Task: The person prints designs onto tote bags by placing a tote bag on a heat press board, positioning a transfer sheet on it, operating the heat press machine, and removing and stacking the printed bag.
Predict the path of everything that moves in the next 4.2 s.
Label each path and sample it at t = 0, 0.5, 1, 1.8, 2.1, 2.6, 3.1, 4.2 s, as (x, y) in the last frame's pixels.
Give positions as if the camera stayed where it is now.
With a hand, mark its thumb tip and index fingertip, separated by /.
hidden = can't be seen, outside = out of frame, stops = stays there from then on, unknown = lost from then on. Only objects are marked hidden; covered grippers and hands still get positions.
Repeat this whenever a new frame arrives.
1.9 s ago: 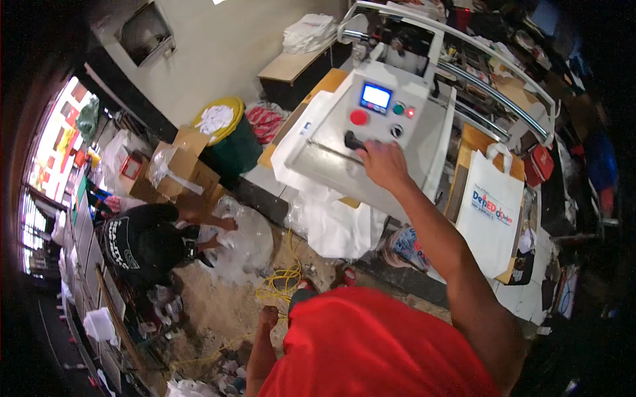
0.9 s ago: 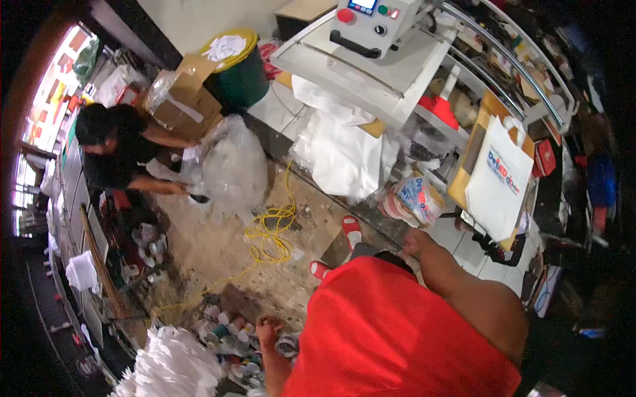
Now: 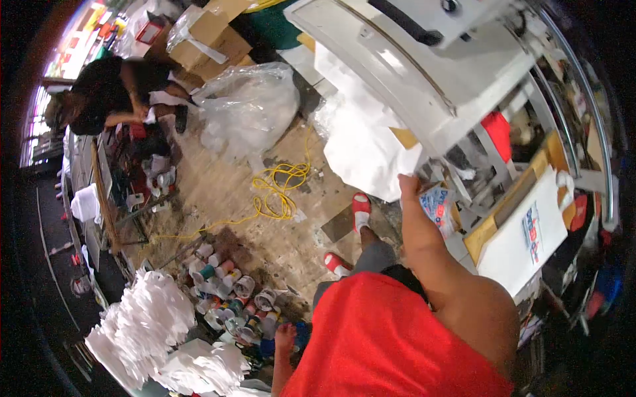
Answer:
white tote bag: (368, 154) (384, 202) (289, 345) (243, 292) (300, 285) (291, 330) (328, 390) outside
left hand: (292, 322)/(292, 323) (286, 311)/(280, 303) (296, 302)/(318, 296) (270, 304)/(265, 301) (313, 297)/(309, 290) (279, 299)/(277, 287) (309, 308)/(305, 299) outside/(441, 396)
right hand: (395, 168)/(406, 170) (394, 204)/(391, 198) (310, 320)/(303, 301) (406, 29)/(410, 12) (409, 23)/(411, 10) (356, 254)/(363, 244) (349, 367)/(368, 364) (485, 392)/(491, 384)

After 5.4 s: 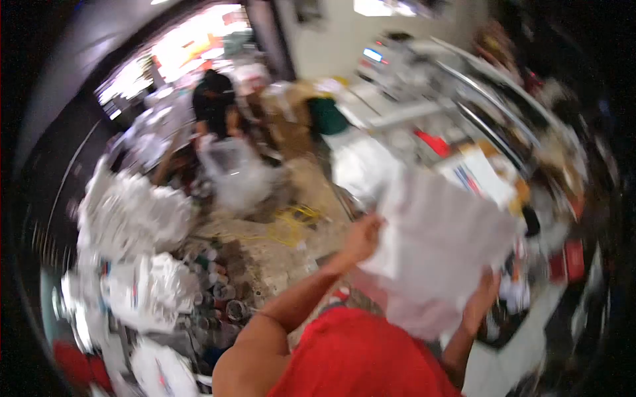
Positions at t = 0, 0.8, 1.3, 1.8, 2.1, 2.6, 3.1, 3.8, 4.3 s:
white tote bag: (437, 250) (456, 265) (419, 273) (427, 269) (459, 236) (460, 271) (453, 235) (481, 177) (469, 178)
left hand: (377, 223)/(382, 218) (425, 225)/(427, 220) (416, 243)/(413, 239) (426, 252)/(437, 247) (461, 210)/(464, 200) (469, 245)/(482, 243) (451, 210)/(465, 208) (457, 150)/(457, 149) (454, 159)/(454, 155)
right hand: (487, 267)/(493, 261) (499, 287)/(501, 272) (511, 303)/(516, 268) (480, 281)/(482, 266) (535, 249)/(544, 238) (467, 288)/(477, 272) (465, 244)/(467, 235) (537, 131)/(547, 111) (481, 211)/(486, 219)

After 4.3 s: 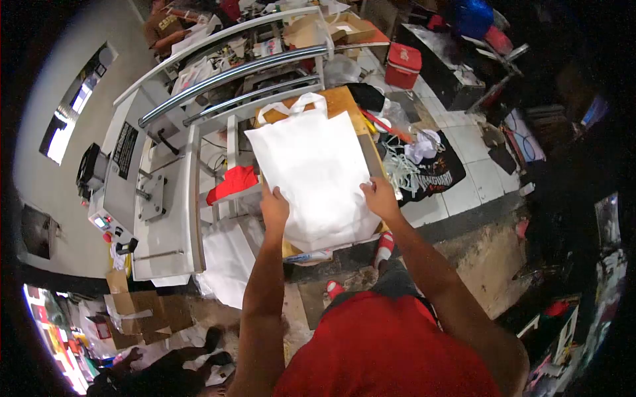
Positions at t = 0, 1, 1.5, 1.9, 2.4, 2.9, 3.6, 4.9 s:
left hand: (278, 188)/(271, 182) (282, 188)/(278, 178) (285, 213)/(273, 208) (289, 219)/(280, 218) (286, 221)/(281, 219) (286, 220)/(281, 217) (330, 214)/(326, 192) (326, 205)/(329, 186)
right hand: (362, 185)/(370, 180) (368, 195)/(372, 183) (372, 198)/(379, 195) (375, 199)/(381, 194) (375, 200)/(379, 195) (374, 202)/(379, 197) (338, 180)/(337, 175) (338, 114)/(334, 105)

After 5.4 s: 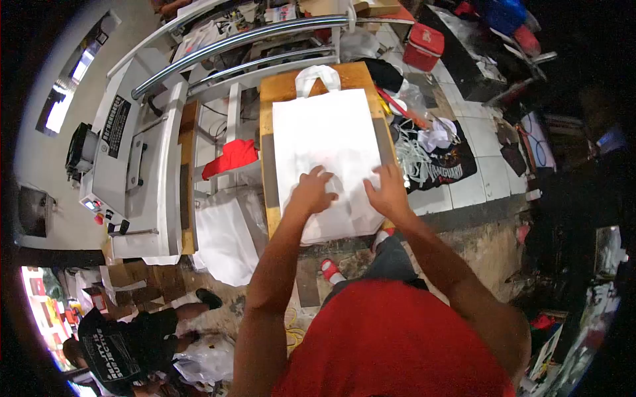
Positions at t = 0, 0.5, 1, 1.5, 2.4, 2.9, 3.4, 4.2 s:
logo transfer sheet: hidden hidden hidden (289, 222) (290, 226) (329, 251) (323, 158) (325, 158)
left hand: (332, 195)/(330, 177) (287, 211)/(278, 207) (285, 212)/(278, 209) (300, 323)/(296, 321) (304, 323)/(299, 318) (292, 249)/(290, 249) (295, 164)/(288, 161) (299, 180)/(297, 168)
right hand: (370, 180)/(376, 167) (382, 196)/(390, 193) (383, 196)/(390, 193) (336, 234)/(332, 225) (307, 231)/(311, 217) (353, 240)/(346, 227) (349, 167)/(354, 153) (352, 171)/(359, 157)

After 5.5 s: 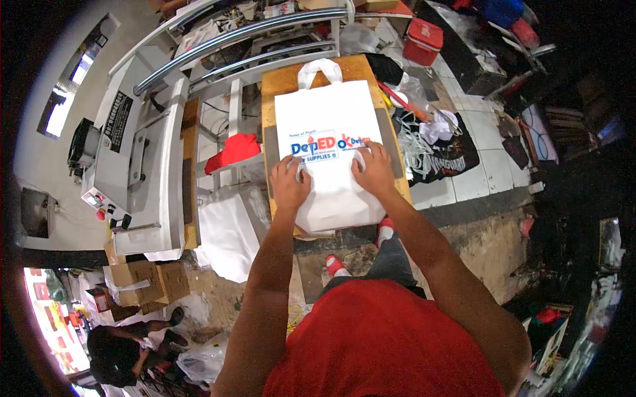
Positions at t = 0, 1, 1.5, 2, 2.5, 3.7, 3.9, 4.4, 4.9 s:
heat press head with control panel: (129, 174) (129, 174) (127, 185) (132, 177) (178, 164) (324, 136) (326, 129) (322, 129) (326, 144)
white tote bag with printed logo: hidden hidden hidden hidden hidden (147, 213) (150, 212) (150, 204) (166, 313)
left hand: (302, 169)/(300, 157) (288, 170)/(279, 158) (134, 233)/(121, 228) (132, 222)/(127, 218) (185, 204)/(180, 204) (202, 260)/(201, 257) (174, 258)/(173, 261) (155, 243)/(160, 238) (184, 354)/(175, 348)
right hand: (356, 159)/(361, 147) (356, 159)/(364, 140) (353, 160)/(360, 139) (355, 160)/(364, 138) (354, 159)/(368, 135) (359, 183)/(361, 174) (359, 183)/(363, 174) (357, 181)/(362, 173) (351, 182)/(358, 172)

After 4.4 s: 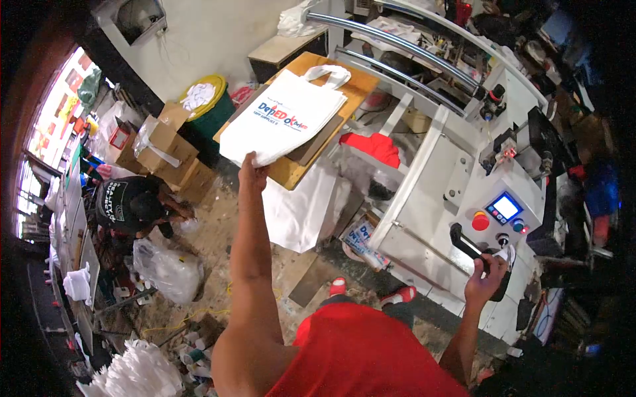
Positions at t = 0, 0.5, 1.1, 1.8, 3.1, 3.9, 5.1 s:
heat press head with control panel: (472, 203) (467, 217) (464, 209) stops
white tote bag with printed logo: (281, 117) (215, 218) outside outside outside hidden hidden
left hand: (253, 150)/(257, 149) (187, 264)/(180, 250) outside/(202, 391) unknown
right hand: (479, 257)/(485, 255) (479, 256)/(485, 253) (414, 318)/(425, 305) (348, 368)/(350, 360) (332, 339)/(341, 337) (310, 234)/(331, 231) (306, 227)/(314, 227)

